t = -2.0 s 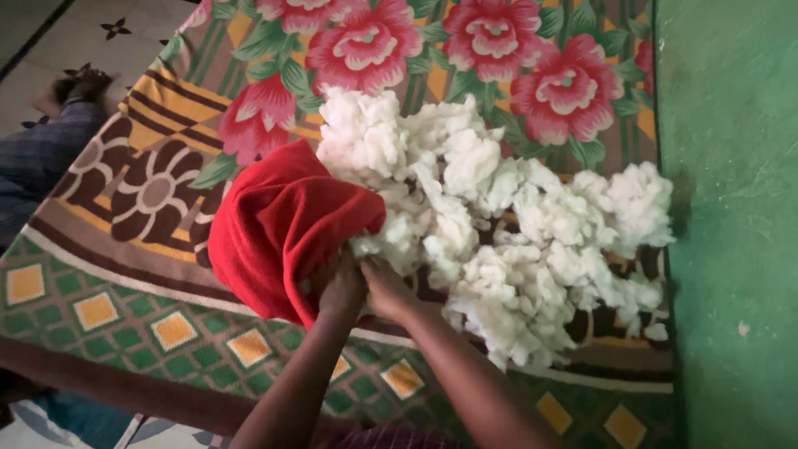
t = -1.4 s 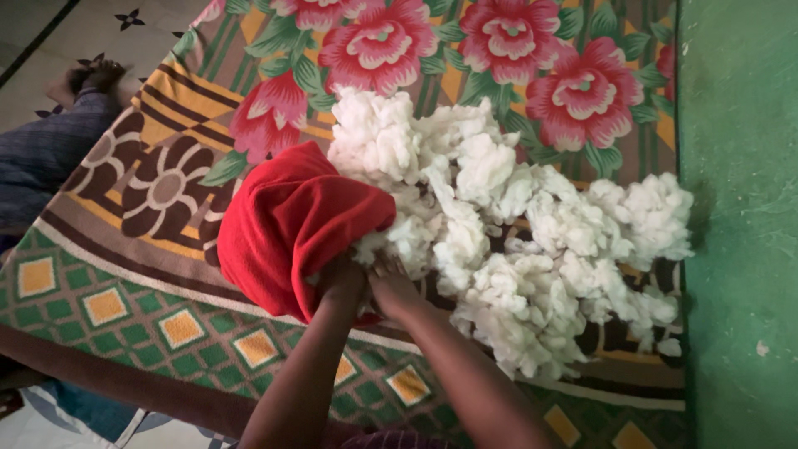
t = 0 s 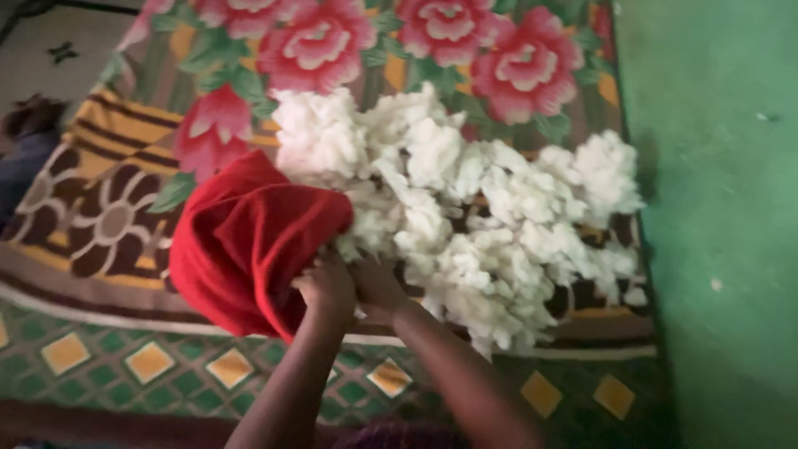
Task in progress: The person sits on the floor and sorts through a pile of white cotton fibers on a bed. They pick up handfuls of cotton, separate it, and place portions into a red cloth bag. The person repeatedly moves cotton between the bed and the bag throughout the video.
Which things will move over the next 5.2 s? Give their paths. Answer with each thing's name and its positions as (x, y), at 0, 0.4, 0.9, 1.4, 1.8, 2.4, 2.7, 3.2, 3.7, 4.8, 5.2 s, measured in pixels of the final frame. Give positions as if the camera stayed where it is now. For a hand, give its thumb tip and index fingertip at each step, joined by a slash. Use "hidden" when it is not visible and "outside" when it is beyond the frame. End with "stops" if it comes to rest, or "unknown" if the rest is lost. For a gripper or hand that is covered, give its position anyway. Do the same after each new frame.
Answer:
red cloth bag: (249, 244) (240, 245) (245, 238) (269, 248) stops
pile of white cotton: (455, 218) (443, 223) (443, 214) (460, 221) (474, 222) (476, 226) (472, 226) (451, 230) (470, 230) (452, 224) (459, 225)
left hand: (338, 270)/(327, 243) (342, 281)/(336, 273) (333, 270)/(327, 263) (438, 283)/(439, 250) (477, 277)/(495, 258) (474, 285)/(489, 268) (471, 292)/(479, 279) (443, 293)/(438, 254) (387, 290)/(385, 255) (466, 287)/(472, 242) (457, 291)/(460, 249)
right hand: (349, 295)/(343, 271) (369, 282)/(363, 263) (396, 272)/(396, 257) (442, 284)/(447, 264) (490, 302)/(504, 282) (487, 309)/(506, 290) (475, 308)/(504, 290) (443, 293)/(465, 264) (399, 303)/(402, 267) (480, 288)/(511, 264) (464, 291)/(483, 256)

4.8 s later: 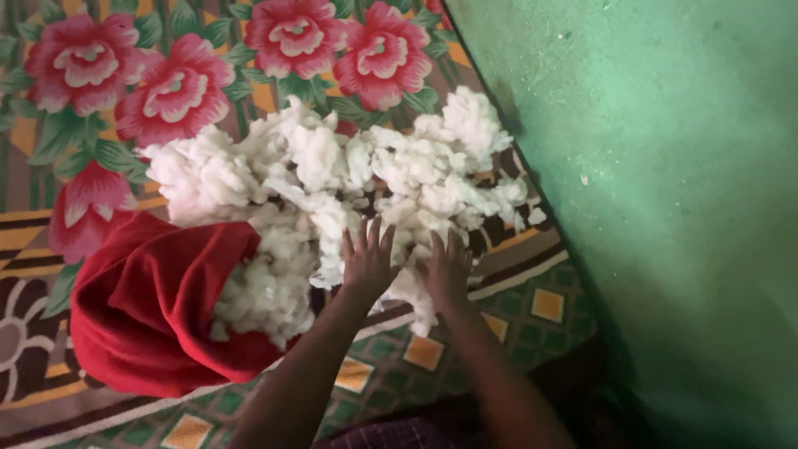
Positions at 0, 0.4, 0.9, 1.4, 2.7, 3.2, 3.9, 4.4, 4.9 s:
left hand: (400, 268)/(390, 225) (396, 275)/(387, 235) (361, 248)/(350, 241) (403, 252)/(398, 249) (397, 237)/(386, 230) (291, 221)/(299, 230) (368, 208)/(370, 229) (312, 200)/(314, 206) (352, 206)/(350, 222)
right hand: (416, 264)/(434, 232) (404, 272)/(409, 234) (435, 238)/(436, 229) (420, 234)/(430, 217) (411, 231)/(412, 228) (387, 241)/(390, 239) (385, 244)/(394, 261) (402, 233)/(403, 245) (394, 241)/(396, 234)

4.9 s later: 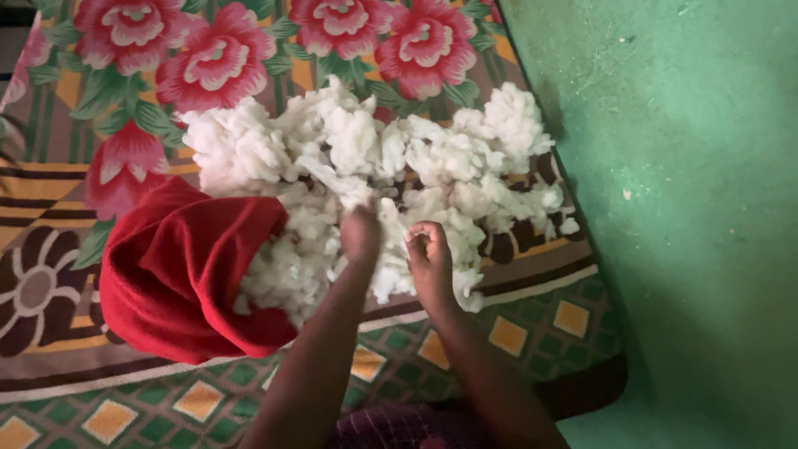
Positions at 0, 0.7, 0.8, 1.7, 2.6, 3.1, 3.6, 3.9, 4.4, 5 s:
left hand: (371, 199)/(367, 215) (372, 204)/(361, 206) (358, 202)/(347, 204) (397, 239)/(388, 224) (397, 231)/(384, 223) (407, 234)/(388, 225) (376, 218)/(360, 209) (417, 239)/(400, 224) (345, 210)/(334, 205) (394, 236)/(379, 232)
right hand: (411, 237)/(413, 230) (393, 252)/(396, 253) (392, 257)/(397, 258) (441, 240)/(436, 235) (420, 250)/(425, 252) (442, 233)/(440, 234) (435, 238)/(436, 231) (423, 258)/(420, 245) (419, 263)/(422, 262) (427, 263)/(426, 253)

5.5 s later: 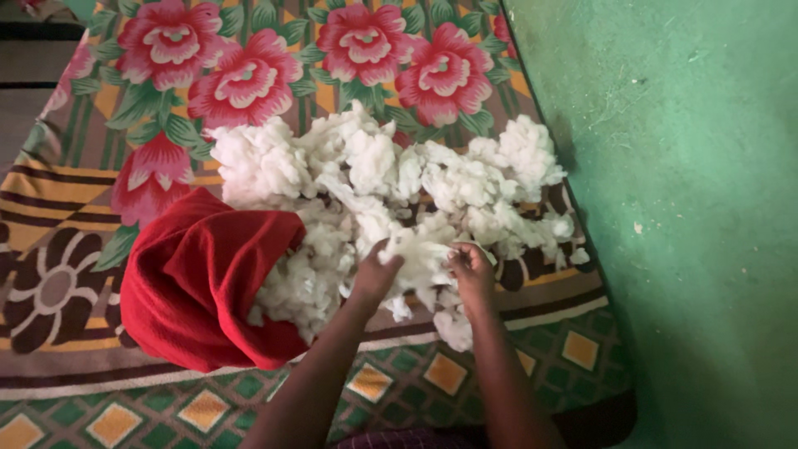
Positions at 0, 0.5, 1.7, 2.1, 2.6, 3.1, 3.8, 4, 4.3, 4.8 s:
left hand: (405, 258)/(390, 240) (405, 225)/(388, 228) (400, 247)/(385, 231) (428, 265)/(413, 250) (436, 264)/(426, 247) (448, 251)/(425, 232) (442, 272)/(435, 228) (422, 256)/(402, 238) (422, 262)/(400, 242) (442, 269)/(417, 251)
right hand: (449, 256)/(449, 250) (430, 260)/(429, 264) (485, 242)/(484, 254) (495, 237)/(495, 243) (458, 252)/(466, 238) (478, 251)/(476, 239) (465, 241)/(464, 237) (476, 244)/(481, 236) (472, 258)/(475, 251) (496, 235)/(499, 232)

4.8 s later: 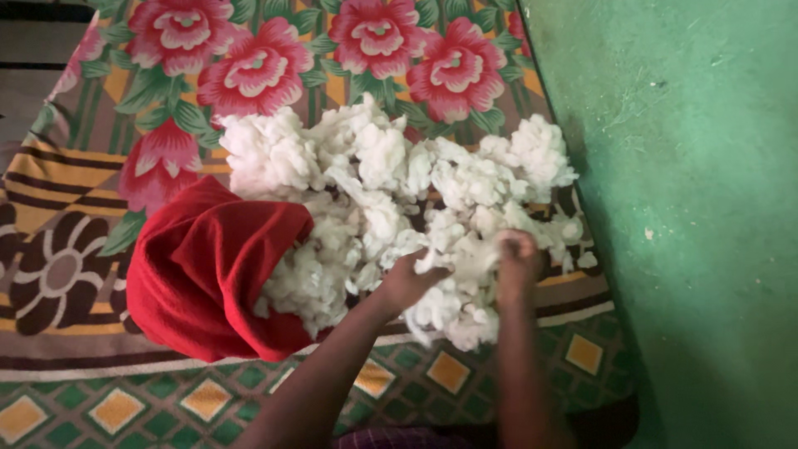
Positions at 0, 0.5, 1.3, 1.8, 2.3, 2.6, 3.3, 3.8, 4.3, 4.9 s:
left hand: (443, 271)/(418, 252) (432, 264)/(412, 246) (440, 274)/(427, 265) (430, 260)/(408, 246) (434, 266)/(416, 258) (417, 247)/(415, 253) (448, 233)/(442, 213) (440, 213)/(441, 210) (470, 256)/(459, 242) (430, 195)/(446, 193)
right hand: (498, 238)/(501, 236) (446, 267)/(445, 253) (469, 248)/(474, 245) (453, 261)/(455, 256) (469, 264)/(470, 255) (465, 335)/(473, 297) (485, 221)/(484, 201) (454, 233)/(463, 206) (514, 217)/(506, 208) (446, 210)/(457, 205)

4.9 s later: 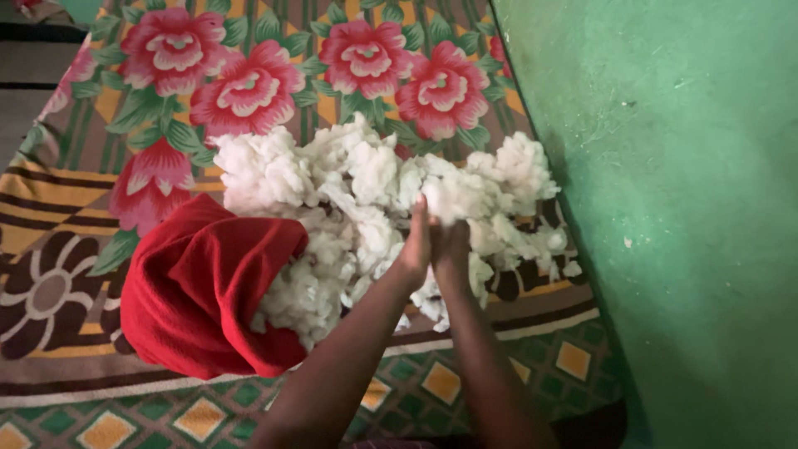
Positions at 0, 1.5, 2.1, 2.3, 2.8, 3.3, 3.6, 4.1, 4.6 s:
pile of white cotton: (404, 229) (406, 233) (393, 233) (399, 225) (393, 229) (387, 225) (389, 228) (385, 228) (388, 219)
left hand: (421, 205)/(436, 202) (383, 262)/(356, 240) (307, 289)/(283, 265) (302, 310)/(285, 283) (308, 320)/(308, 284) (306, 309)/(310, 279) (317, 293)/(310, 268) (361, 267)/(354, 238) (406, 277)/(406, 244)
right hand: (436, 219)/(448, 214) (396, 264)/(392, 250) (324, 299)/(317, 276) (318, 299)/(305, 282) (302, 277)/(304, 268) (307, 299)/(306, 290) (320, 298)/(323, 288) (369, 259)/(371, 241) (425, 266)/(439, 244)

